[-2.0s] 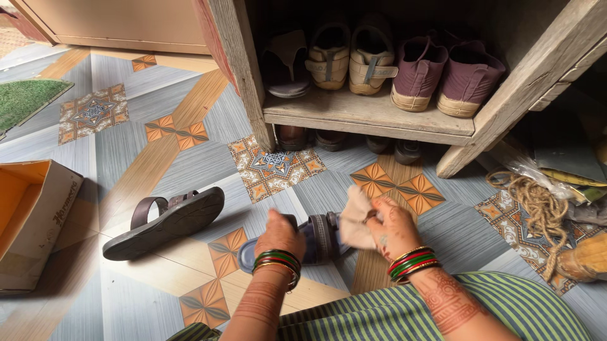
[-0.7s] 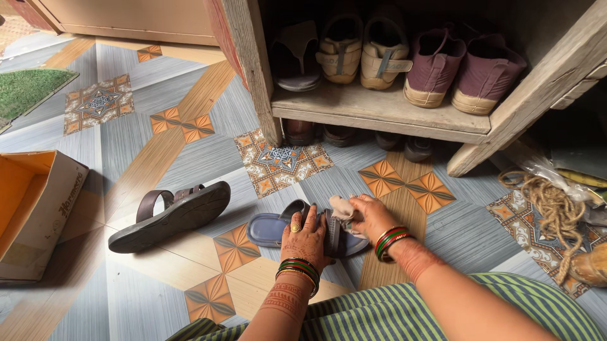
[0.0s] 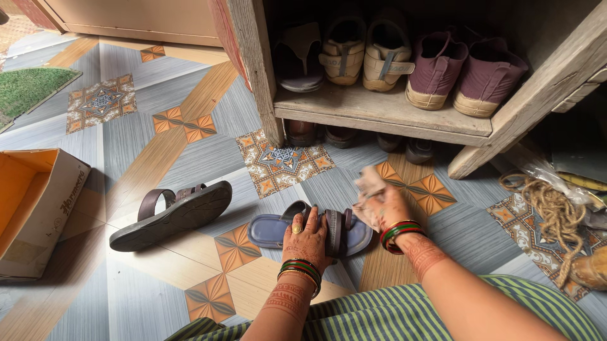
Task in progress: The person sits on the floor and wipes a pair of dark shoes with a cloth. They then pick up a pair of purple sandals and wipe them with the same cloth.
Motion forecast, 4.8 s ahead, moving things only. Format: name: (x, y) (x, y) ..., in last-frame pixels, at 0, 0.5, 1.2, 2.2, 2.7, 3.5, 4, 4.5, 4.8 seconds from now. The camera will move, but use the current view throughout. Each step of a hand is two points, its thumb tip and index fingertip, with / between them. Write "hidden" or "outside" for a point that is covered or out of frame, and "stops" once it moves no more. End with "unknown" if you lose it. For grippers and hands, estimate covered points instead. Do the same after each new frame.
purple sandal with blue footbed: (311, 234) (312, 233) (310, 233) (321, 221) (334, 233) (336, 240) (320, 219) (308, 219) (306, 227)
beige cloth: (370, 194) (363, 204) (368, 203) (336, 227) (359, 216) (359, 234) (326, 219) (355, 251) (376, 212)
left hand: (332, 262)/(323, 212) (333, 260)/(324, 211) (332, 211)/(331, 216) (312, 194)/(333, 204) (322, 200)/(351, 216) (319, 205)/(348, 224) (283, 192)/(329, 201) (284, 195)/(302, 201) (319, 217)/(294, 188)
right hand: (362, 201)/(360, 189) (366, 213)/(361, 201) (374, 193)/(371, 178) (337, 235)/(337, 208) (358, 216)/(361, 200) (358, 222)/(359, 221) (327, 246)/(319, 229) (352, 245)/(345, 224) (374, 200)/(380, 181)

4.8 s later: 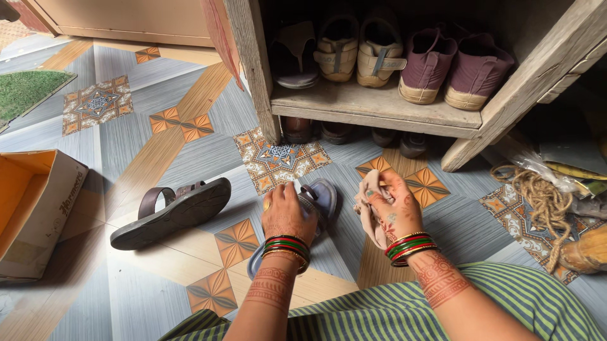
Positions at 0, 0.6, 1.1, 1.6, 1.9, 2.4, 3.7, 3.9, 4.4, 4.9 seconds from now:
purple sandal with blue footbed: (302, 224) (326, 244) (326, 243) (324, 245) (326, 245) (316, 251) (359, 247) (352, 247) (355, 240) (356, 243)
beige cloth: (370, 207) (329, 214) (351, 245) (337, 239) (377, 251) (387, 237) (370, 216) (356, 217) (345, 216) (347, 213)
left hand: (315, 213)/(290, 185) (331, 271)/(303, 215) (331, 274)/(313, 213) (329, 276)/(312, 216) (332, 271)/(305, 209) (283, 222)/(280, 236) (343, 217)/(350, 212) (334, 207)/(349, 216) (322, 199)/(342, 228) (321, 201)/(345, 221)
right hand: (368, 194)/(373, 176) (336, 239)/(323, 220) (351, 239)/(339, 225) (349, 257)/(332, 246) (379, 249)/(364, 241) (384, 231)/(382, 203) (374, 220)/(362, 208) (370, 230)/(357, 219) (355, 245)/(345, 236) (356, 248)/(346, 232)

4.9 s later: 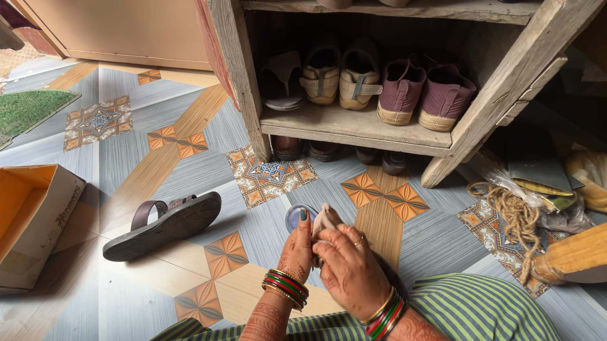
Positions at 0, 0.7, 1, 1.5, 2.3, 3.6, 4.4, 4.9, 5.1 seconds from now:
purple sandal with blue footbed: (337, 253) (330, 258) (336, 262) (312, 237) (317, 226) (322, 232) stops
beige cloth: (324, 223) (333, 223) (364, 225) (356, 221) (318, 225) (321, 233) stops
left hand: (304, 213)/(327, 232) (316, 217)/(333, 238) (311, 221)/(313, 221) (318, 245)/(318, 242) (286, 213)/(303, 212) (299, 216)/(315, 217) stops
right hand: (332, 256)/(322, 240) (339, 241)/(328, 222) (378, 207)/(378, 189) (374, 207)/(378, 188) (324, 252)/(314, 232) (326, 261)/(312, 232) (324, 260)/(310, 224) (327, 258)/(317, 225) (324, 261)/(310, 226)

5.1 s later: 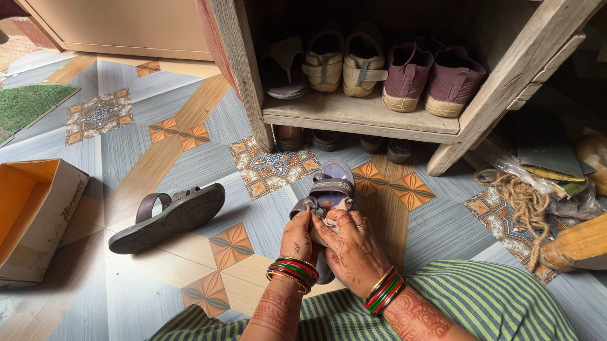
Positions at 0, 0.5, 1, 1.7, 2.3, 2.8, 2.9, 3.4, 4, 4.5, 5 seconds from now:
purple sandal with blue footbed: (329, 221) (329, 216) (327, 210) (327, 215) (328, 223) (337, 237) (337, 242) (308, 226) (309, 231) (308, 223) (310, 223)
beige cloth: (329, 222) (328, 223) (329, 220) (331, 229) (349, 234) (338, 217) (342, 218) (371, 208) (301, 205) (305, 231) (294, 243)
left hand: (305, 207)/(318, 209) (299, 205)/(317, 205) (296, 202)/(319, 199) (302, 204)/(323, 203) (296, 202)/(319, 200) (316, 211)/(332, 215) (319, 212)/(333, 217) (328, 231)/(320, 232) (298, 213)/(294, 201) (312, 255)/(316, 231) (305, 279)/(315, 258)
right hand: (330, 252)/(315, 216) (328, 253)/(319, 221) (328, 252)/(320, 218) (326, 254)/(324, 220) (344, 233)/(348, 212) (337, 228)/(334, 202) (343, 222)/(344, 200) (381, 187)/(378, 181) (344, 222)/(336, 207) (333, 250)/(318, 213) (339, 253)/(311, 220)

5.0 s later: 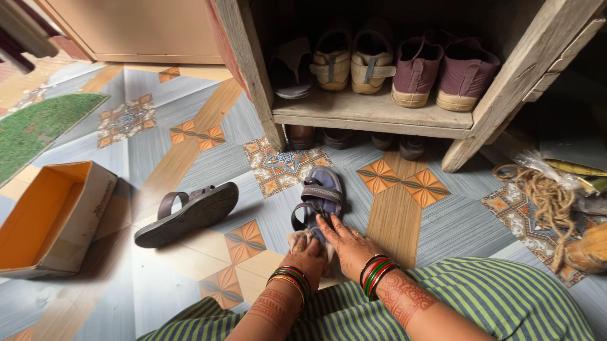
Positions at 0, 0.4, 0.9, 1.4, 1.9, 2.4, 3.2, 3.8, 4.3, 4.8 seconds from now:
beige cloth: (303, 241) (297, 244) (288, 249) (288, 249) (289, 251) (286, 255) (289, 250) (305, 235) (322, 221) (310, 222)
left hand: (314, 276)/(324, 255) (318, 270)/(319, 238) (328, 253)/(313, 223) (330, 261)/(318, 222) (334, 272)/(319, 226) (337, 281)/(314, 228) (344, 271)/(318, 224) (322, 282)/(314, 271) (283, 194)/(301, 197) (304, 227)/(298, 210)
right hand: (347, 251)/(319, 218) (350, 253)/(318, 218) (336, 251)/(321, 212) (339, 253)/(322, 211) (345, 253)/(323, 213) (345, 254)/(322, 214) (345, 254)/(324, 213) (347, 249)/(321, 214) (321, 226)/(317, 202) (302, 260)/(290, 245)

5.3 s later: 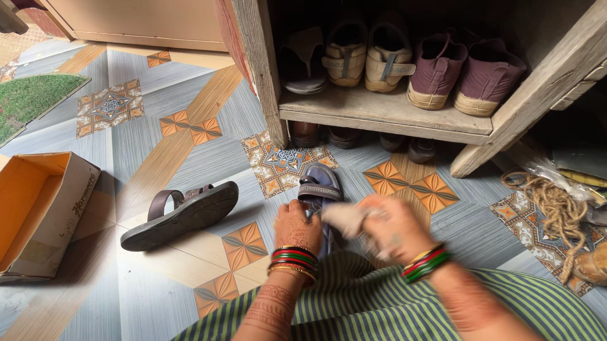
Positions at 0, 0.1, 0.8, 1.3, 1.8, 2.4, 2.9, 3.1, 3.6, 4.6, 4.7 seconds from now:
purple sandal with blue footbed: (316, 217) (315, 217) (331, 226) (333, 238) (331, 238) (334, 232) (335, 229) (337, 230) (335, 234) (333, 225) (333, 225)
beige cloth: (353, 222) (385, 200) (384, 172) (346, 216) (373, 216) (346, 215) (341, 218) (344, 229) (340, 228) (341, 235) (341, 235)
left hand: (314, 217)/(302, 213) (323, 209)/(314, 210) (310, 210)/(312, 209) (313, 224)/(311, 215) (315, 222)/(310, 213) (323, 228)/(316, 221) (307, 261)/(297, 235) (308, 248)/(298, 231) (306, 246)/(298, 231) (308, 243)/(298, 230) (305, 240)/(297, 230)
right hand: (367, 224)/(357, 213) (389, 207)/(383, 184) (388, 183)/(388, 160) (362, 257)/(347, 250) (382, 206)/(382, 187) (338, 232)/(333, 205) (347, 250)/(339, 241) (353, 257)/(347, 256) (345, 256)/(340, 254) (341, 245)/(331, 221) (343, 247)/(334, 221)

